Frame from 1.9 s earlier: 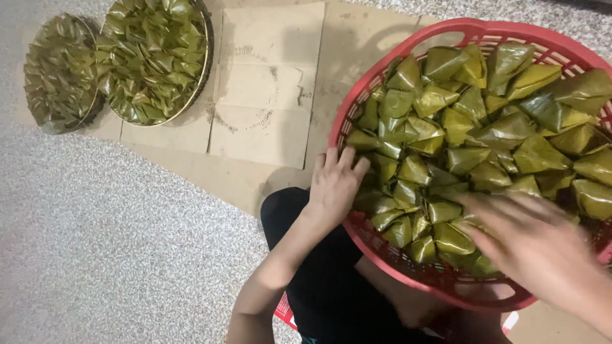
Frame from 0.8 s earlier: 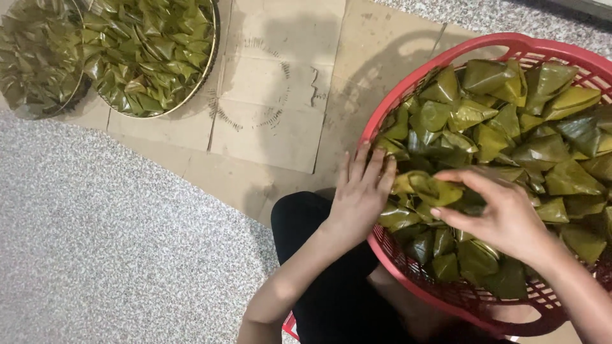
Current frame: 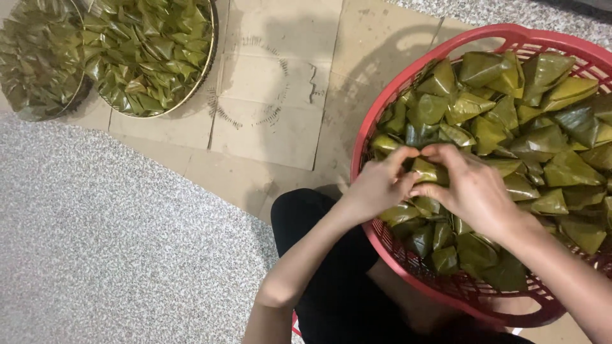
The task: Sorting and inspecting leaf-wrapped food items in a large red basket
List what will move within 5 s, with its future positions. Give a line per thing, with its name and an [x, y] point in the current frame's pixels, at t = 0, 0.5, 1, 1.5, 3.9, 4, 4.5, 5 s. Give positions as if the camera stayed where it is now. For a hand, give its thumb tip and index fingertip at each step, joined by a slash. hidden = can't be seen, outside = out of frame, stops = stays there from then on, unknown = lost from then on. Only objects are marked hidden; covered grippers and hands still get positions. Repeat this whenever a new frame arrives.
green leaf-wrapped parcel: hidden hidden hidden hidden [437, 230] [436, 229] [438, 235] [439, 242]
left hand: [411, 177]/[415, 155] [399, 186]/[395, 174] [412, 187]/[412, 175] [575, 271]/[611, 250] [435, 226]/[432, 204] [433, 223]/[432, 201] [447, 231]/[450, 226] [535, 319]/[551, 232]
right hand: [419, 184]/[434, 150] [415, 190]/[415, 176] outside outside unknown

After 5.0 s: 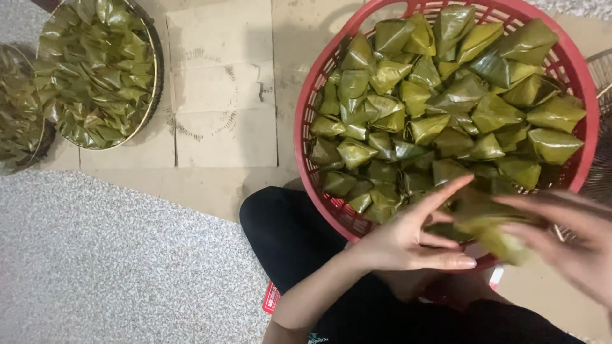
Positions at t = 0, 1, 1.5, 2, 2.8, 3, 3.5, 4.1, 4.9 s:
green leaf-wrapped parcel: hidden [491, 207] [497, 213] [493, 237] [538, 199] [532, 195] stops
green leaf-wrapped parcel: hidden [439, 218] [440, 221] [436, 227] [450, 176] [461, 178] [511, 161] hidden hidden
left hand: [461, 260]/[467, 175] [468, 238]/[462, 189] [468, 234]/[460, 223] [456, 236]/[455, 218] [453, 196]/[447, 163] [458, 193]/[462, 157] [494, 181]/[509, 172] [479, 178]/[513, 157] [506, 179]/[530, 168]

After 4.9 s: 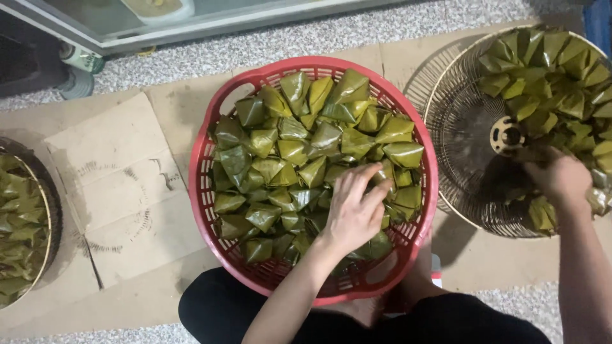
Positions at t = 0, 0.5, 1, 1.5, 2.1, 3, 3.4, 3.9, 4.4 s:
green leaf-wrapped parcel: [537, 156] [395, 199] [389, 191] [383, 183] stops
green leaf-wrapped parcel: hidden hidden [444, 208] [307, 175] hidden hidden hidden hidden hidden
green leaf-wrapped parcel: hidden hidden hidden hidden hidden [369, 245] [329, 212] [345, 223] [337, 222]
green leaf-wrapped parcel: hidden hidden hidden hidden hidden [390, 224] [402, 194] [382, 208] [367, 217]
left hand: [380, 195]/[389, 182] [398, 222]/[392, 174] [414, 259]/[407, 185] [297, 185]/[303, 166] [303, 182]/[306, 168] [383, 266]/[374, 219] [344, 227]/[344, 205] [368, 232]/[361, 218] [355, 223]/[347, 202]
right hand: [524, 166]/[548, 154] [416, 204]/[405, 180] [461, 201]/[450, 196] [451, 219]/[438, 199] [509, 195]/[524, 177] [395, 247]/[388, 212] [409, 203]/[404, 178] [380, 226]/[371, 186] [369, 240]/[357, 188]

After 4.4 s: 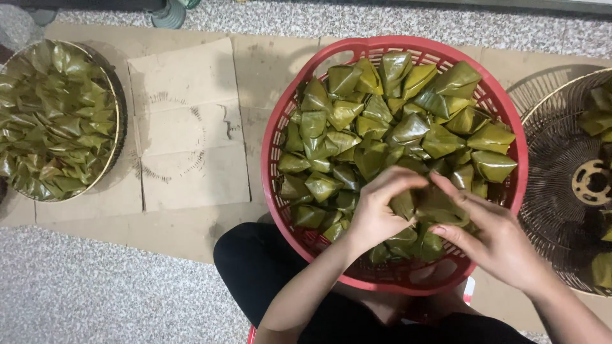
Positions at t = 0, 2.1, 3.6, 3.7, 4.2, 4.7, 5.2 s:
green leaf-wrapped parcel: hidden hidden hidden [429, 229] [472, 264] [459, 240] [459, 240]
left hand: [420, 210]/[423, 185] [447, 227]/[449, 168] [408, 239]/[416, 198] [404, 234]/[407, 201] [407, 227]/[404, 187] [403, 225]/[404, 197] [435, 220]/[441, 193]
right hand: [435, 229]/[437, 174] [592, 210]/outside [439, 241]/[435, 218] [423, 263]/[426, 194] [487, 271]/[471, 245] [497, 244]/[497, 238] outside

